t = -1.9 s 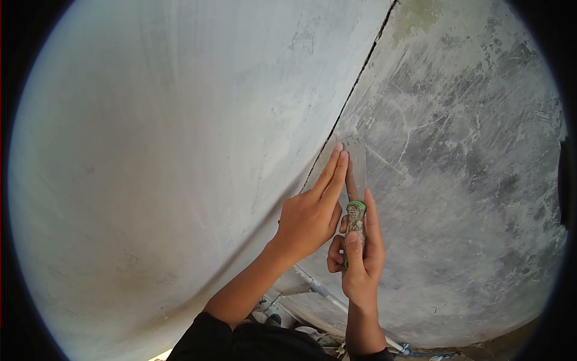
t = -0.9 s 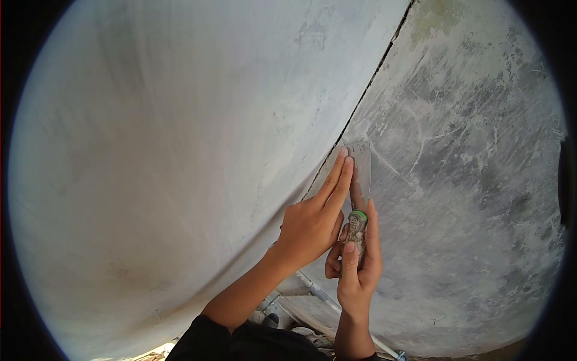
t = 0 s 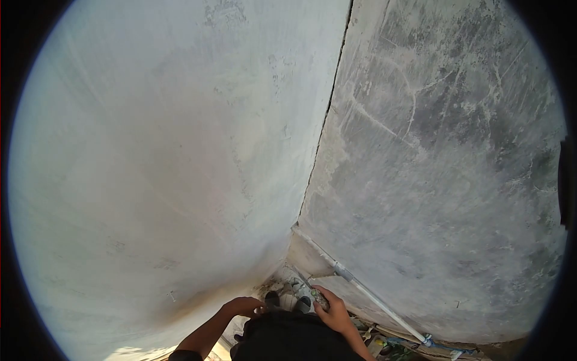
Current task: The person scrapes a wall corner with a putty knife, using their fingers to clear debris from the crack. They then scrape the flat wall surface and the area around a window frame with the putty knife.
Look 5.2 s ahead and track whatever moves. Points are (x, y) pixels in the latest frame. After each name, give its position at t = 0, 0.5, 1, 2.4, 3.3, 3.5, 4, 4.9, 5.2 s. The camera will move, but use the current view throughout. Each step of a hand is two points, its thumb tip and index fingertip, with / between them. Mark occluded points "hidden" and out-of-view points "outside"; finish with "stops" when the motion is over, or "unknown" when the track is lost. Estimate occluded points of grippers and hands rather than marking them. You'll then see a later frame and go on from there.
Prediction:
putty knife with green handle: (313, 290) (314, 281) (312, 282) (300, 290) (353, 217) (364, 196) (365, 178) (361, 177) (359, 173)
left hand: (259, 317)/(263, 312) (262, 315)/(270, 313) (254, 319)/(256, 313) (260, 319)/(264, 312) (335, 210)/(336, 174) (353, 199)/(340, 149) (340, 169)/(341, 131) stops
right hand: (315, 305)/(314, 287) (318, 295)/(318, 278) (317, 297)/(318, 278) (302, 300)/(303, 288) (358, 258)/(361, 212) (366, 234)/(370, 192) (376, 215)/(374, 175) (365, 215)/(367, 177) (365, 215)/(365, 175)

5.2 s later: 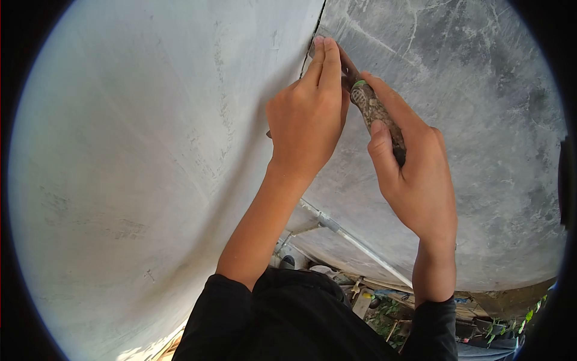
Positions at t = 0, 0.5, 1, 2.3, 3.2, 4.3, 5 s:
putty knife with green handle: (361, 88) (367, 101) (365, 92) (340, 244) (360, 184) (389, 59) (397, 8)
left hand: (331, 91)/(332, 46) (339, 87)/(334, 45) (339, 92)/(332, 48) (285, 212)/(293, 191) (314, 172)/(312, 144) (353, 70)/(348, 62) (330, 144)/(313, 151)
right hand: (378, 129)/(371, 87) (377, 135)/(373, 97) (385, 137)/(374, 108) (349, 267)/(346, 248) (372, 222)/(377, 182) (476, 69)/(442, 91) (484, 10)/(445, 65)

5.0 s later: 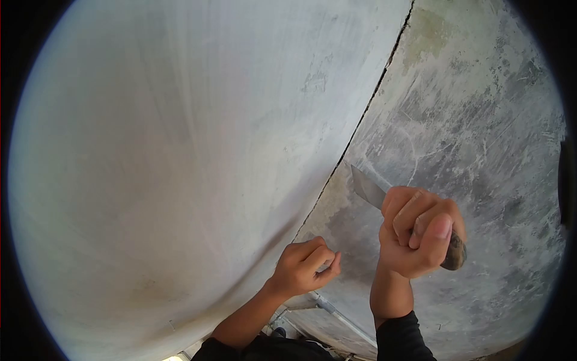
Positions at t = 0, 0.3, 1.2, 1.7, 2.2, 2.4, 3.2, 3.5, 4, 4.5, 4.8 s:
putty knife with green handle: (392, 207) (375, 207) (353, 207) (354, 216) (354, 228) (351, 224) (362, 223) (357, 201) (365, 207) (383, 302) (346, 326)
left hand: (337, 256)/(324, 263) (302, 266)/(290, 274) (304, 269)/(290, 277) (303, 272)/(288, 279) (304, 272)/(288, 280) (304, 273)/(287, 281) (308, 271)/(291, 277) (309, 271)/(293, 278) (310, 270)/(295, 277) (304, 270)/(297, 275) outside
right hand: (443, 218)/(413, 237) (423, 225)/(398, 244) (361, 229)/(362, 239) (357, 247)/(355, 251) (348, 277)/(351, 274) (350, 267)/(348, 267) (360, 250)/(357, 254) (357, 234)/(353, 237) (340, 234)/(348, 247) (374, 346)/(369, 338) (346, 329)/(342, 337)

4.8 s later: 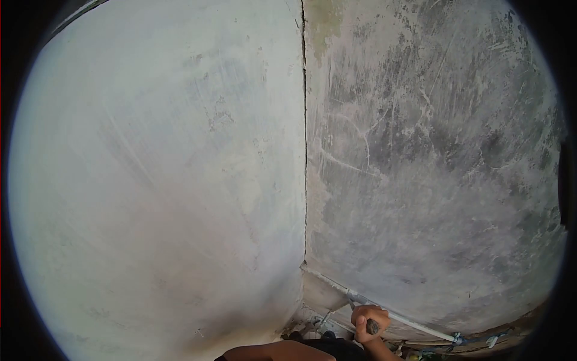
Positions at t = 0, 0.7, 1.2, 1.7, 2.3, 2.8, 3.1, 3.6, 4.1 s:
putty knife with green handle: (359, 312) (348, 346) (368, 335) (353, 326) (353, 304) (332, 307) (322, 310) (316, 320) (315, 323)
left hand: outside outside outside outside (308, 312)/(308, 297) (314, 313)/(312, 308) (315, 315)/(314, 305) (316, 328)/(313, 314) (316, 331)/(311, 317)
right hand: (358, 315)/(359, 324) (331, 342)/(342, 347) (359, 336)/(364, 341) (348, 333)/(350, 324) (357, 324)/(361, 308) (342, 323)/(339, 306) (336, 323)/(327, 308) (329, 330)/(324, 317) (329, 330)/(324, 317)

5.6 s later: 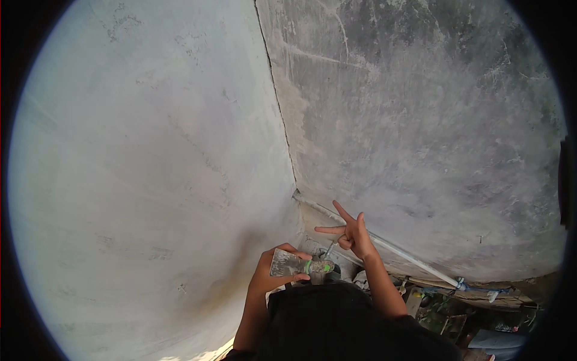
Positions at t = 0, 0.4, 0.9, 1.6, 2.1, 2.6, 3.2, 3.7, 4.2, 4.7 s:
putty knife with green handle: (306, 266) (301, 268) (304, 268) (312, 226) (320, 180) (317, 128) (311, 117) (307, 115) (305, 119) (309, 118)
left hand: (308, 278)/(302, 259) (305, 280)/(301, 260) (309, 281)/(304, 261) (288, 218)/(291, 204) (313, 158)/(305, 127) (309, 128)/(278, 84) (289, 115)/(275, 75) (288, 114)/(275, 73) (287, 110)/(278, 72) (300, 113)/(281, 74)
right hand: (363, 211)/(335, 204) (374, 219)/(340, 202) (383, 226)/(348, 200) (333, 249)/(326, 224) (337, 232)/(334, 193) (328, 174)/(330, 129) (323, 160)/(326, 119) (320, 163)/(319, 122) (309, 164)/(310, 119) (332, 164)/(327, 126)

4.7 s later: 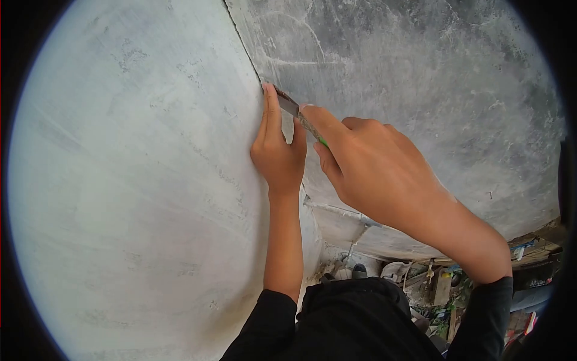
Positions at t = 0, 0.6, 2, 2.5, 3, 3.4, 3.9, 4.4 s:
putty knife with green handle: (303, 117) (300, 120) (300, 122) (293, 118) (299, 116) (297, 124) (360, 192) (350, 245)
left hand: (294, 117)/(270, 85) (290, 117)/(271, 87) (289, 118)/(270, 90) (285, 119)/(266, 91) (287, 119)/(269, 91) (287, 121)/(272, 93) (320, 175)/(331, 156) (292, 152)/(296, 117)
right hand: (331, 150)/(319, 119) (322, 157)/(310, 125) (318, 154)/(301, 119) (314, 151)/(294, 118) (317, 146)/(296, 112) (318, 159)/(299, 122) (373, 219)/(372, 187) (362, 263)/(360, 242)

